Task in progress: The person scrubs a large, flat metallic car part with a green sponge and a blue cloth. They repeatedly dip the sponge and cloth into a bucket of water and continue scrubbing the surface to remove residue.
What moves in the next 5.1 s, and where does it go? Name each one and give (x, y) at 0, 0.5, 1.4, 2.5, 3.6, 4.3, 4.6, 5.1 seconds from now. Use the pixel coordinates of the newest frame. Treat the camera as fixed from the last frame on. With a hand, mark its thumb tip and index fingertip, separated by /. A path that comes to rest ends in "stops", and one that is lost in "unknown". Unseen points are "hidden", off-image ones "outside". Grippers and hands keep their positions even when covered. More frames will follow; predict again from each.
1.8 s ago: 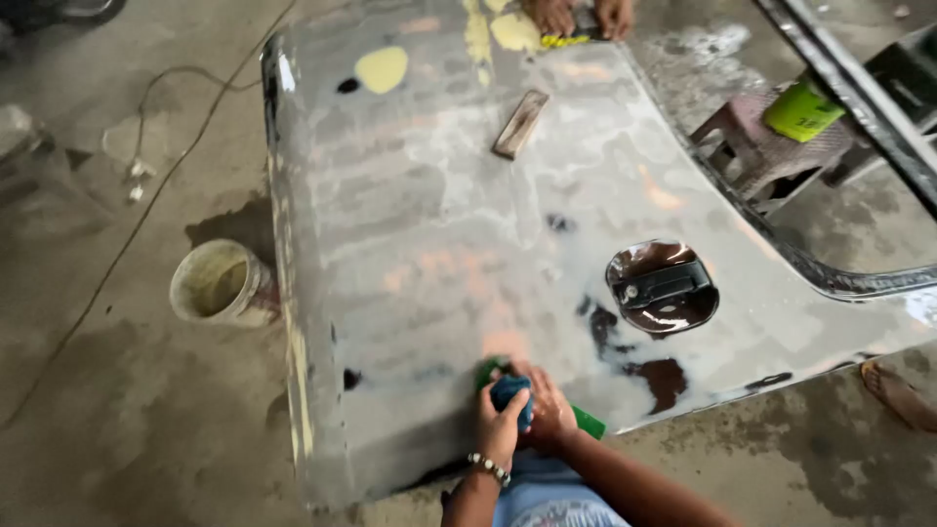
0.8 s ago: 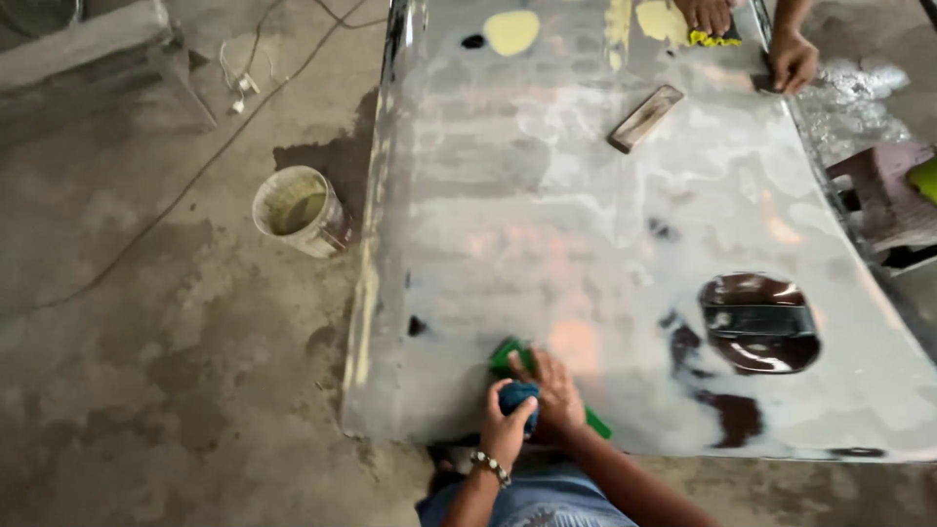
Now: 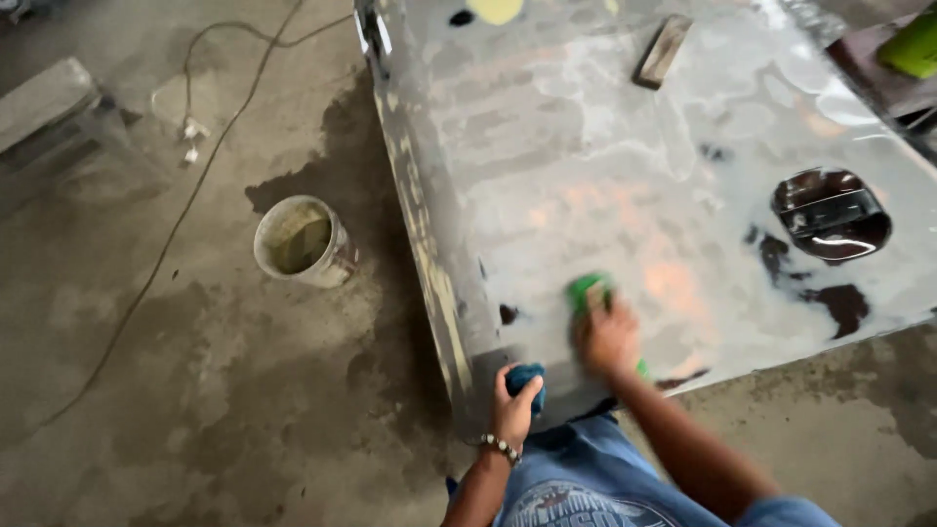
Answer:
green sanding sponge block: (609, 328) (588, 357) (678, 359) (596, 348) (512, 374) (490, 329) (479, 321) (470, 310)
blue cloth: (527, 385) (525, 392) (544, 397) (501, 391) (479, 370) (447, 321) (440, 317) (452, 294)
left hand: (538, 379)/(521, 366) (538, 387)/(525, 373) (557, 393)/(539, 377) (512, 395)/(498, 370) (488, 377)/(476, 348) (453, 329)/(453, 304) (441, 327)/(445, 303) (450, 304)/(459, 280)
right hand: (580, 322)/(594, 288) (564, 364)/(575, 329) (655, 333)/(692, 309) (577, 338)/(600, 303) (492, 379)/(483, 346) (471, 318)/(496, 287) (461, 306)/(490, 278) (455, 306)/(479, 268)

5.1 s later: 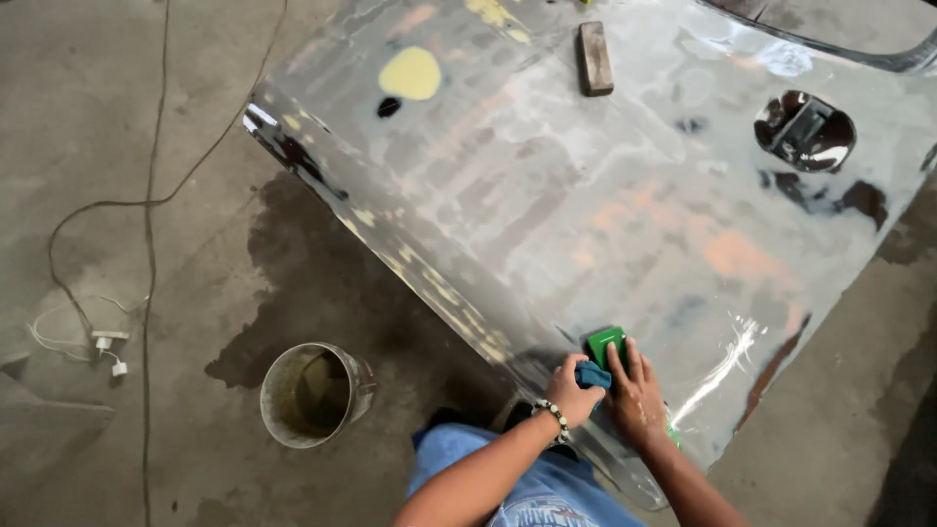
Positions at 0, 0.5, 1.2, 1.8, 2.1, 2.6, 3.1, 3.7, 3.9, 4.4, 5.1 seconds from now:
green sanding sponge block: (631, 386) (568, 322) (386, 117) (527, 225) (573, 285) (467, 191) (456, 183) (541, 222) (621, 259) (642, 266) (626, 250)
blue cloth: (591, 376) (542, 323) (363, 135) (459, 206) (437, 178) (418, 167) (421, 162) (518, 177) (515, 177) stops
left hand: (601, 389)/(584, 358) (550, 332)/(538, 309) (369, 135)/(357, 129) (460, 215)/(461, 197) (438, 185)/(443, 165) (418, 180)/(428, 150) (419, 179)/(432, 145) (514, 189)/(534, 159) (511, 188)/(531, 159) stops
right hand: (607, 388)/(613, 343) (555, 326)/(542, 286) (369, 124)/(362, 91) (513, 230)/(533, 200) (568, 263)/(603, 256) (450, 189)/(471, 160) (448, 178)/(471, 158) (528, 214)/(555, 194) (612, 234)/(650, 235) (644, 244)/(682, 255) (622, 230)/(647, 234)

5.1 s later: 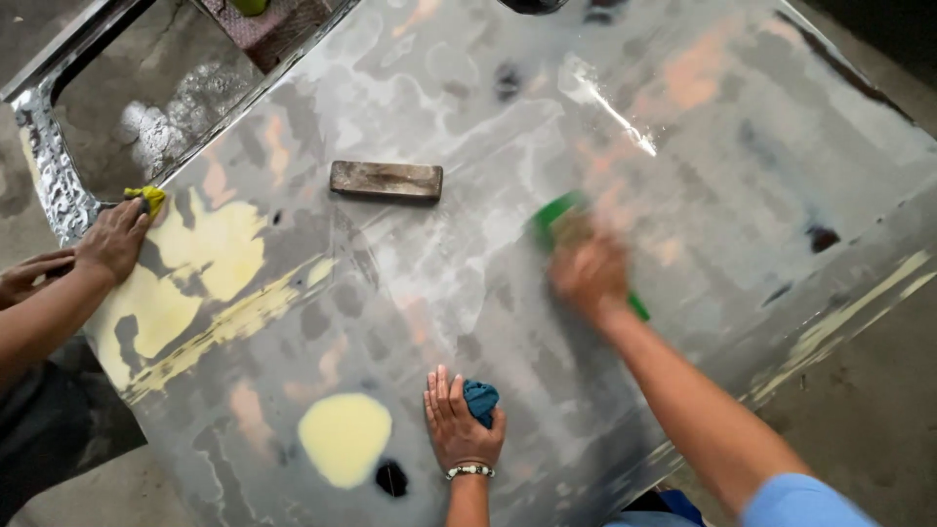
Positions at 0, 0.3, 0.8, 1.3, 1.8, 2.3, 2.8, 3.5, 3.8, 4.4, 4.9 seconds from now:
green sanding sponge block: (590, 259) (550, 322) (600, 290) (601, 297) (636, 353) (612, 382) (620, 380) (545, 404) (515, 385) (509, 345) (528, 350)
blue cloth: (479, 401) (478, 400) (479, 405) (478, 394) (473, 478) (476, 480) (476, 475) (480, 473) (480, 475) (480, 468) (479, 468)
left hand: (492, 404)/(457, 374) (490, 406)/(456, 375) (491, 407)/(456, 375) (493, 397)/(457, 369) (488, 486)/(456, 451) (489, 487)/(454, 459) (489, 481)/(454, 452) (492, 480)/(456, 449) stops
right hand: (555, 256)/(576, 233) (530, 337)/(503, 304) (566, 295)/(568, 254) (559, 313)/(551, 275) (592, 341)/(616, 306) (578, 368)/(599, 329) (591, 366)/(640, 337) (518, 420)/(499, 383) (497, 383)/(482, 348) (473, 357)/(470, 316) (497, 341)/(504, 299)

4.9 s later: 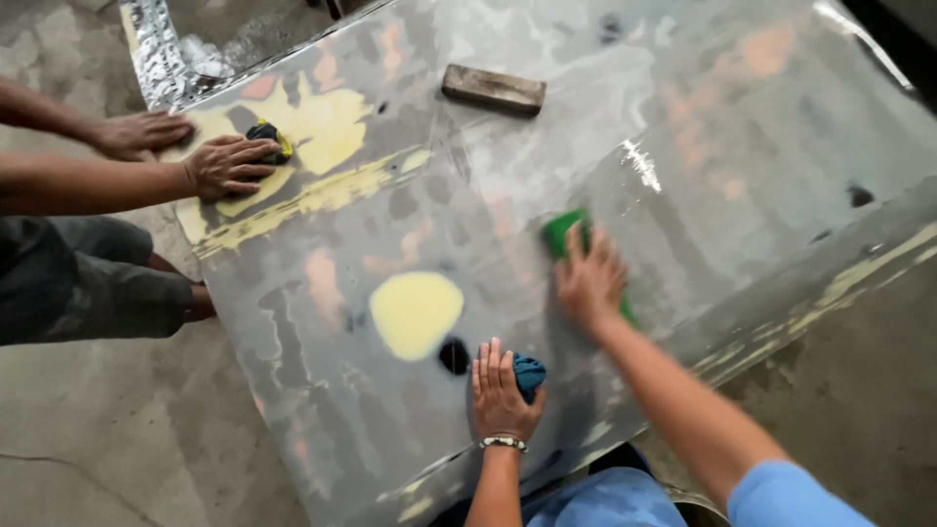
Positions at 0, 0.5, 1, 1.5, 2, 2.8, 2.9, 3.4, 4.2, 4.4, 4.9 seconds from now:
green sanding sponge block: (590, 274) (568, 289) (559, 311) (572, 330) (604, 361) (729, 303) (669, 347) (596, 410) (474, 505) (567, 454) (491, 517)
blue cloth: (527, 376) (531, 375) (533, 375) (535, 370) (530, 359) (519, 366) (514, 371) (493, 410) (478, 410) (482, 406) (412, 402)
left hand: (540, 386)/(511, 351) (542, 384)/(511, 346) (546, 386)/(513, 345) (547, 382)/(515, 343) (546, 374)/(511, 337) (534, 377)/(506, 345) (533, 381)/(506, 348) (494, 429)/(501, 384) (487, 427)/(489, 382) (489, 428)/(485, 381) (559, 434)/(586, 409)
right hand: (561, 263)/(577, 224) (535, 291)/(544, 245) (527, 315)/(529, 272) (545, 344)/(533, 302) (573, 373)/(567, 336) (698, 289)/(739, 260) (642, 326)/(668, 292) (582, 390)/(629, 376) (461, 482)/(504, 462) (564, 424)/(611, 419) (502, 492)/(539, 489)

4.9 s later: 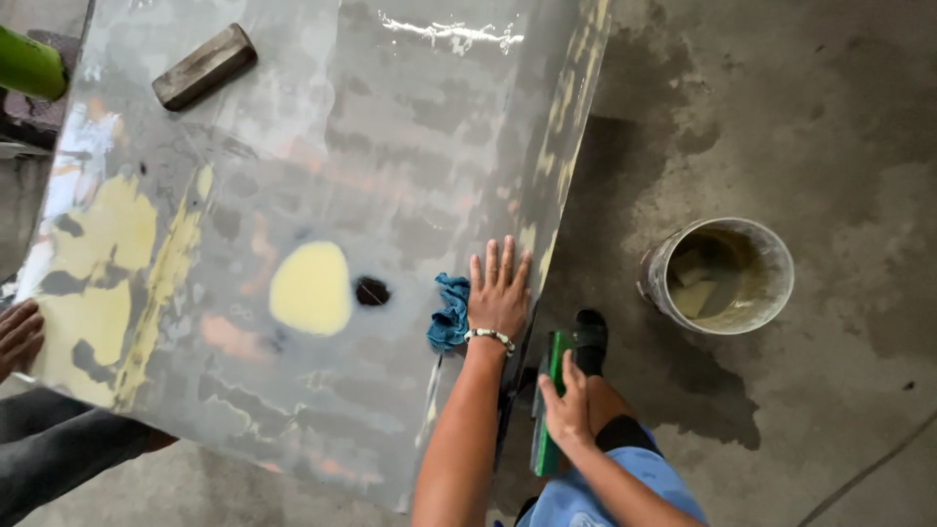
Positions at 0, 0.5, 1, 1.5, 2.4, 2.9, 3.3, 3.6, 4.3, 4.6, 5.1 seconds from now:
green sanding sponge block: (552, 403) (554, 385) (558, 293) (565, 281) (552, 303) (491, 337) (480, 341) stops
left hand: (526, 291)/(525, 252) (523, 300)/(525, 267) (471, 353)/(460, 317) (471, 351)/(459, 314) (468, 353)/(456, 315) (458, 349)/(445, 314) (453, 351)/(449, 310) stops
right hand: (543, 377)/(569, 349) (541, 363)/(570, 332) (536, 280)/(570, 246) (544, 261)/(574, 231) (532, 279)/(558, 247) (459, 338)/(462, 297) (527, 305)/(552, 274) (516, 316)/(519, 281) (533, 301)/(534, 263) (528, 323)/(525, 285) (528, 328)/(531, 293)

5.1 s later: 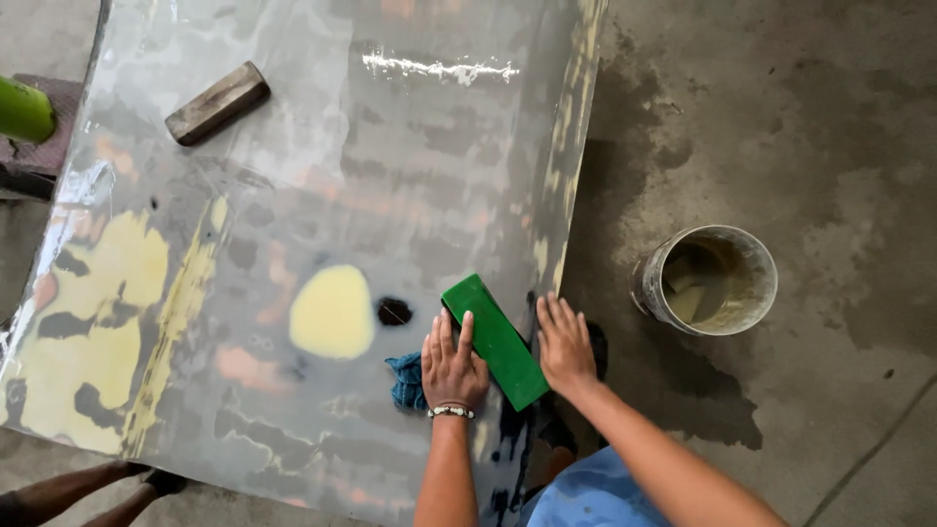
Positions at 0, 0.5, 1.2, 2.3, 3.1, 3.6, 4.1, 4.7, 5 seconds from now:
green sanding sponge block: (495, 341) (496, 340) (498, 344) (495, 343) (500, 337) (546, 326) (556, 308) (565, 274) (575, 260)
right hand: (540, 333)/(542, 298) (535, 299)/(541, 264) (530, 310)/(537, 274) (528, 302)/(542, 267) (477, 343)/(493, 297) (533, 311)/(560, 278) (537, 296)/(559, 262) (544, 264)/(568, 233) (552, 252)/(577, 222)

